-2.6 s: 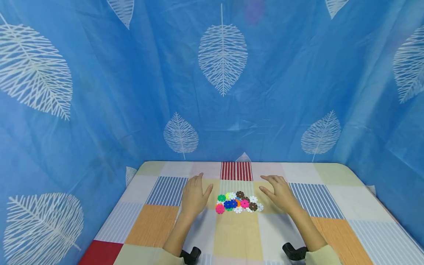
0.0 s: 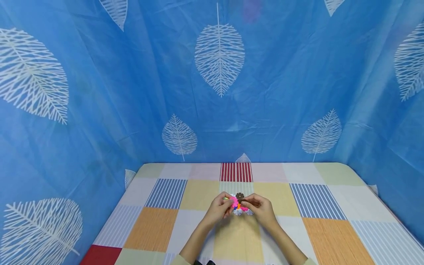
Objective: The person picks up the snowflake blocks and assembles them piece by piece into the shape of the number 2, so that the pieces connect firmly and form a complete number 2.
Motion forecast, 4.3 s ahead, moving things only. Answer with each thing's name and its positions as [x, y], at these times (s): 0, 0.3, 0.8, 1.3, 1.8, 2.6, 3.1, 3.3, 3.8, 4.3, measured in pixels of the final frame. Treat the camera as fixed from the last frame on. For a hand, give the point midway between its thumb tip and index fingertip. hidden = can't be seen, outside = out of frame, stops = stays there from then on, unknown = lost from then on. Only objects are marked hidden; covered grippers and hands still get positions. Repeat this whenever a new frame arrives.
pink snowflake block: [234, 202] [235, 202] [236, 203] [233, 203] [231, 205] [231, 205] [233, 206] [233, 206] [232, 214] [229, 218]

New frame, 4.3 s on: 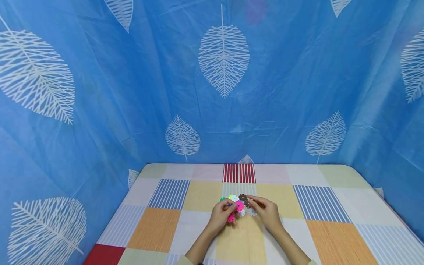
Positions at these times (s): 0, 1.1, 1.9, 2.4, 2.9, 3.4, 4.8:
white snowflake block: hidden [261, 211] [248, 206] [245, 206] [245, 208] [243, 206] [241, 206]
right hand: [251, 200] [262, 212] [251, 206] [249, 209] [248, 211] [246, 209] [254, 205]

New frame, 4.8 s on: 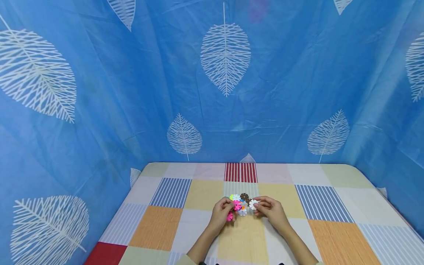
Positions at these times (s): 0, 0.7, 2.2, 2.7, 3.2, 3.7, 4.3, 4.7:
pink snowflake block: [230, 216] [231, 217] [231, 224] stops
white snowflake block: [253, 205] [252, 207] [246, 209] [246, 206] [244, 203] stops

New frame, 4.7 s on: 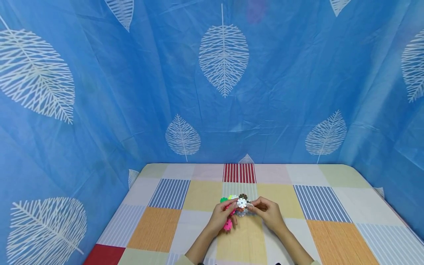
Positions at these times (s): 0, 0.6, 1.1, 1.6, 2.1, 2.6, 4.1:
pink snowflake block: [228, 225] [229, 228] [229, 229] [228, 230] [226, 231] [224, 230] [223, 232]
pink snowflake block: [231, 211] [233, 214] [232, 215] [228, 214] [226, 214] stops
white snowflake block: [242, 203] [243, 205] [240, 204] [233, 200] [232, 201] [231, 202] [231, 206]
white snowflake block: [250, 205] [250, 207] [248, 204] [236, 197] [234, 197] [233, 197] [237, 205]
right hand: [252, 208] [253, 210] [250, 206] [251, 201] [251, 203] [251, 200] [247, 207]

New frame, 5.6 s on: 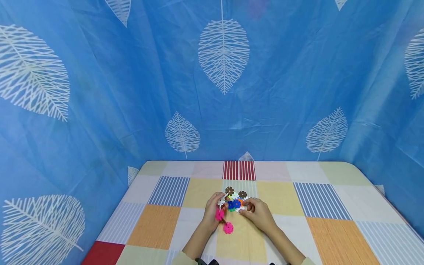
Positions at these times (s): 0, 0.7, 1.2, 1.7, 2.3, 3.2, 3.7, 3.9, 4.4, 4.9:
pink snowflake block: [228, 228] [234, 229] [234, 229] [234, 235] [233, 238] [234, 236] [237, 232] [239, 226] [245, 228] [247, 229]
brown snowflake block: [224, 222] [228, 225] [228, 225] [228, 230] [228, 232] [229, 231] [231, 228] [232, 224] [237, 226] [239, 227]
pink snowflake block: [220, 215] [222, 219] [222, 220] [222, 224] [223, 226] [223, 224] [224, 224] [225, 221] [230, 223] [232, 224]
white snowflake block: [220, 208] [221, 212] [221, 213] [222, 216] [223, 218] [223, 216] [221, 216] [221, 214] [226, 216] [228, 217]
white snowflake block: [221, 202] [221, 205] [222, 206] [225, 209] [226, 210] [225, 209] [220, 209] [219, 208] [224, 210] [225, 210]
white snowflake block: [225, 196] [224, 197] [224, 198] [228, 203] [230, 205] [227, 202] [221, 201] [220, 200] [225, 202] [227, 203]
brown snowflake block: [229, 191] [226, 192] [227, 193] [233, 200] [235, 202] [231, 198] [223, 197] [222, 195] [228, 196] [230, 197]
white snowflake block: [241, 209] [241, 210] [242, 209] [242, 201] [243, 202] [239, 197] [227, 192] [224, 189] [230, 192] [233, 193]
left hand: [226, 196] [226, 193] [228, 195] [233, 201] [235, 203] [233, 199] [225, 192] [222, 190] [229, 194] [232, 195]
right hand: [243, 209] [243, 212] [245, 210] [247, 204] [246, 206] [248, 200] [247, 203] [248, 204] [250, 201] [250, 194]

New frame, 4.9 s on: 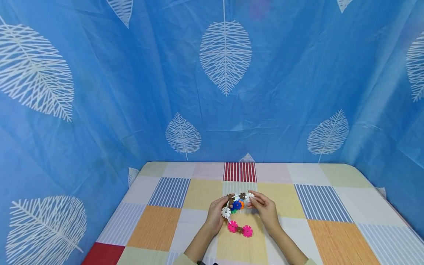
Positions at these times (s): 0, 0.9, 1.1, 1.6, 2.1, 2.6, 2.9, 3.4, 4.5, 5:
brown snowflake block: [240, 230] [241, 233] [241, 233] [238, 233] [239, 233] [240, 238] [241, 236] [242, 235] stops
pink snowflake block: [233, 227] [233, 230] [233, 231] [230, 229] [232, 230] [232, 236] [233, 234] [234, 235] stops
white snowflake block: [229, 219] [230, 223] [230, 223] [228, 222] [229, 223] [228, 228] [228, 228] [228, 229] stops
white snowflake block: [226, 212] [228, 215] [228, 216] [227, 214] [228, 215] [226, 221] [224, 221] [224, 224] stops
brown snowflake block: [231, 199] [234, 203] [234, 203] [233, 203] [235, 203] [232, 211] [230, 211] stops
white snowflake block: [234, 195] [239, 200] [239, 200] [238, 201] [239, 201] [236, 204] hidden hidden [232, 206] [229, 206]
white snowflake block: [249, 197] [246, 199] [246, 199] [244, 200] [245, 200] [242, 202] [238, 200] [236, 199] stops
left hand: [233, 197] [236, 201] [237, 202] [236, 202] [238, 201] [240, 203] [237, 202] [235, 202] stops
right hand: [251, 196] [249, 196] [248, 197] [247, 198] [248, 197] [249, 197] [245, 202] [241, 207] [245, 208] [245, 201]

